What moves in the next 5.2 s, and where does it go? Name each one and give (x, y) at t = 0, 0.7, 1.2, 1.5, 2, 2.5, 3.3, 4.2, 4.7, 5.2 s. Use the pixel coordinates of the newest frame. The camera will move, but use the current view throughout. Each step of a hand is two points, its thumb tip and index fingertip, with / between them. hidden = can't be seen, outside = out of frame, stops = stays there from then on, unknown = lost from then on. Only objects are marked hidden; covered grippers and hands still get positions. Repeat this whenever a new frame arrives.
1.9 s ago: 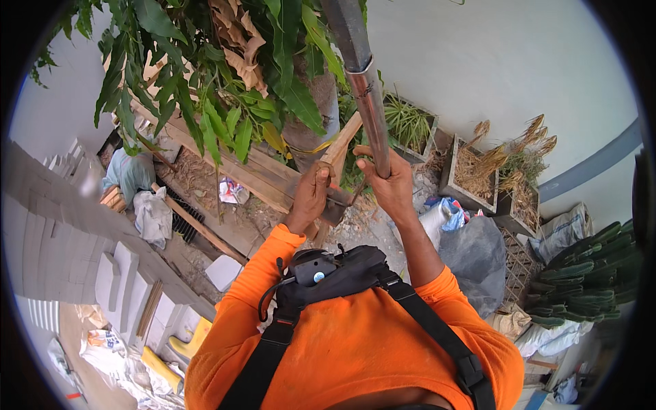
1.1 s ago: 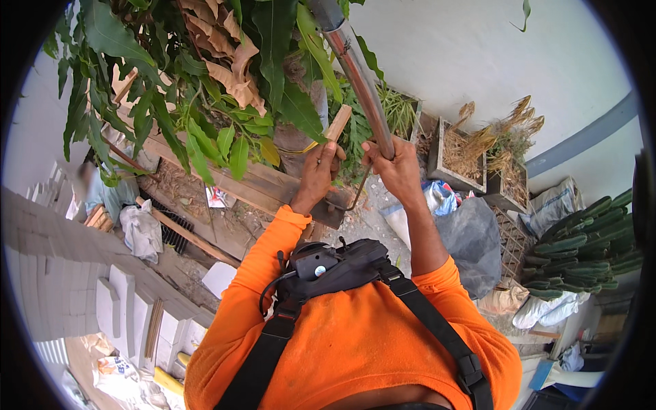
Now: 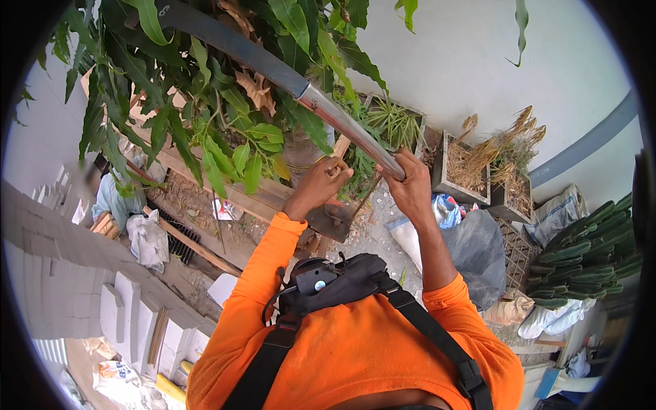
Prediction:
long metal rebar bending wrench: (306, 94) (305, 193) (305, 230) (337, 172) (406, 156) (406, 176) (385, 257) (397, 279) (398, 275) (391, 286)
U-shaped bent rebar rod: (347, 223) (306, 207) (296, 208) (291, 206) (291, 203) (313, 212) (317, 213) (328, 215) stops
left hand: (345, 166)/(341, 174) (321, 243)/(320, 237) (326, 250)/(329, 244) (318, 254)/(319, 248) (319, 258)/(320, 248) (307, 265)/(311, 260) (287, 253)/(292, 261) (292, 255)/(296, 262) stops
right hand: (380, 166)/(392, 167) (387, 253)/(380, 238) (387, 249)/(380, 236) (401, 230)/(395, 224) (423, 223)/(428, 227) (428, 234)/(435, 238) (438, 284)/(447, 278) (439, 312)/(451, 309) (439, 310)/(451, 308) (426, 321)/(434, 330)

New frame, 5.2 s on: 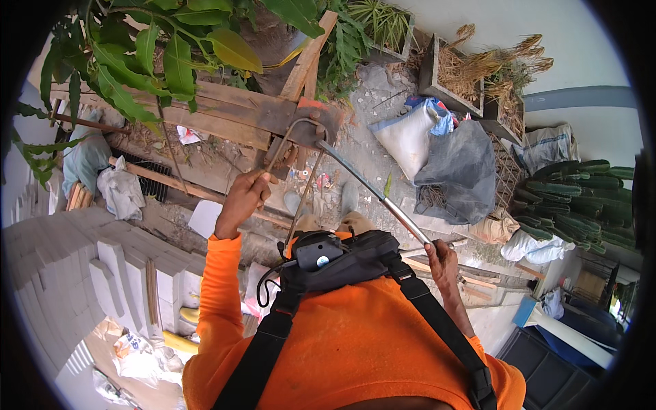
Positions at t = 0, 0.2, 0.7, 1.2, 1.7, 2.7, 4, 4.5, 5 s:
long metal rebar bending wrench: (385, 201) (384, 204) (377, 212) (408, 101) (341, 61) (305, 47) (330, 98) (293, 83) (270, 82)
U-shaped bent rebar rod: (310, 121) (311, 122) (310, 124) (299, 100) (289, 93) (336, 114) (318, 131) (318, 138) (313, 142)
left hand: (268, 175)/(274, 184) (268, 174)/(274, 184) (267, 176)/(273, 187) (273, 180)/(285, 185) (312, 198)/(325, 188) (287, 121)/(276, 127) (264, 102)/(257, 115) (269, 106)/(258, 117) (261, 128)/(248, 108)
right hand: (426, 244)/(434, 254) (424, 248)/(433, 260) (414, 258)/(419, 270) (423, 169)/(432, 177) (394, 143)/(398, 144) (358, 141)/(364, 146) (363, 162)/(372, 169) (327, 154)/(336, 160) (323, 151)/(332, 155)

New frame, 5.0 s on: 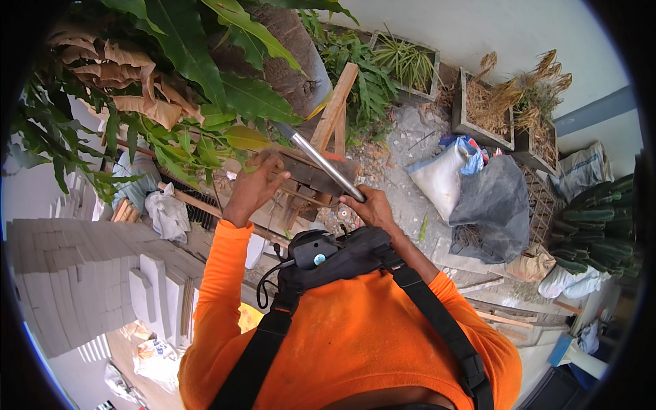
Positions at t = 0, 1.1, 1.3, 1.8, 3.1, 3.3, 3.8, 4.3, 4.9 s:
long metal rebar bending wrench: (295, 137) (414, 228) (409, 239) (400, 246) (383, 98) (356, 122) (351, 112) (377, 115) (374, 124)
U-shaped bent rebar rod: (334, 191) (342, 195) (343, 191) (342, 194) (286, 152) (291, 168) (291, 162) (292, 163) (304, 165)
left hand: (288, 178)/(277, 161) (293, 201)/(289, 191) (294, 199)/(291, 190) (291, 194)/(292, 187) (344, 154)/(341, 148) (350, 170)/(346, 167) (304, 190)/(291, 183) (293, 186)/(284, 184) (321, 191)/(310, 164)
right hand: (343, 198)/(353, 201) (452, 253)/(467, 258) (440, 272)/(453, 279) (429, 287)/(444, 300) (409, 174)/(409, 166) (399, 185)/(401, 183) (380, 185)/(385, 189) (390, 191)/(397, 198) (396, 190)/(401, 200)

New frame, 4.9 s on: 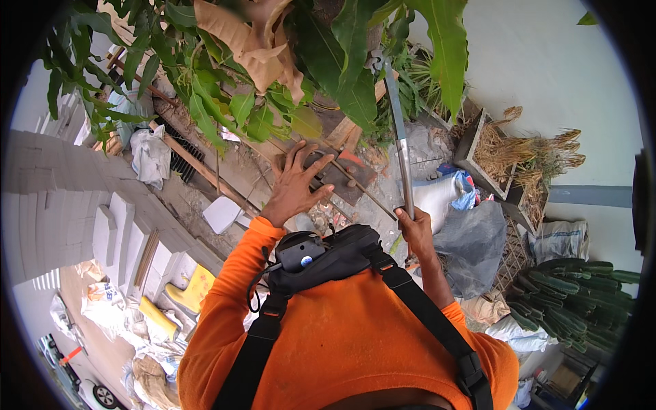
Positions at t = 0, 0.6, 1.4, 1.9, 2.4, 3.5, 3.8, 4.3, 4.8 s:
long metal rebar bending wrench: (402, 140) (420, 171) (407, 143) (410, 149) (411, 148) (400, 234) (411, 231) (404, 233) (386, 245)
U-shaped bent rebar rod: (322, 155) (321, 152) (314, 150) (318, 152) (319, 151) (340, 159) (346, 162) (349, 165) (350, 171)
left hand: (331, 187)/(329, 156) (332, 175)/(324, 151) (325, 171)/(319, 149) (326, 171)/(322, 149) (326, 170)/(322, 148) (331, 164)/(329, 145) stops
right hand: (400, 209)/(400, 220) (455, 186)/(456, 187) (448, 133)/(449, 121) (451, 143)/(453, 130) (451, 144)/(453, 131) (419, 275)/(432, 284) (428, 271)/(440, 277) (420, 275)/(434, 280) (395, 289)/(408, 298)

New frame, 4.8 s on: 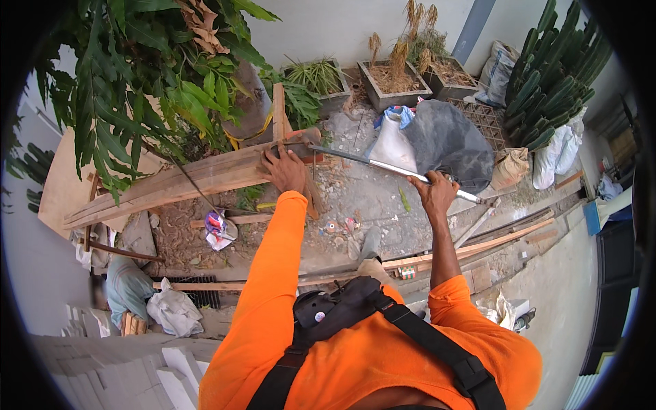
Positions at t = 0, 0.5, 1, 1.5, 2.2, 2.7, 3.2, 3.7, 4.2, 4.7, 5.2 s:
long metal rebar bending wrench: (371, 162) (358, 141) (267, 190) (270, 123) (291, 131) (325, 105) (345, 118) (331, 108) (331, 108) stops
U-shaped bent rebar rod: (305, 147) (311, 149) (275, 155) (269, 149) (291, 147) stops
left hand: (289, 151)/(280, 144) (279, 162)/(270, 151) (270, 180)/(269, 167) (264, 147)/(259, 147) (285, 158)/(272, 142) (321, 162)/(296, 141) stops
right hand: (409, 178)/(427, 179) (395, 165)/(411, 163) (327, 166)/(324, 163) (322, 123)/(320, 121) (328, 145)/(342, 147) (356, 112)/(369, 114) (365, 94)/(369, 90) (347, 82)/(345, 74) (345, 81)/(344, 72) stops

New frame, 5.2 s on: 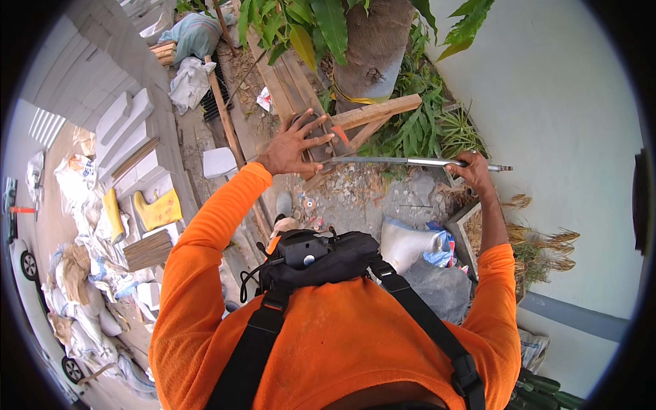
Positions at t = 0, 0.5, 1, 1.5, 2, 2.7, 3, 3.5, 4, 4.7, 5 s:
long metal rebar bending wrench: (408, 161) (405, 164) (406, 167) (406, 167) (404, 166) (404, 180) (399, 207) (357, 232) (322, 232) (351, 228) (373, 206)
U-shaped bent rebar rod: (328, 139) (328, 140) (329, 139) (329, 138) (328, 137) (330, 141) (334, 146) (336, 148) (331, 149) (321, 122) (307, 92)
right hand: (446, 168)/(458, 164) (444, 171)/(457, 164) (443, 173)/(457, 169) (443, 174)/(456, 170) (441, 175)/(454, 170) (434, 191)/(452, 193) (421, 230)/(434, 240) (349, 272)/(353, 290) (303, 276)/(307, 297) (351, 277)/(356, 292) (379, 255)/(382, 270)

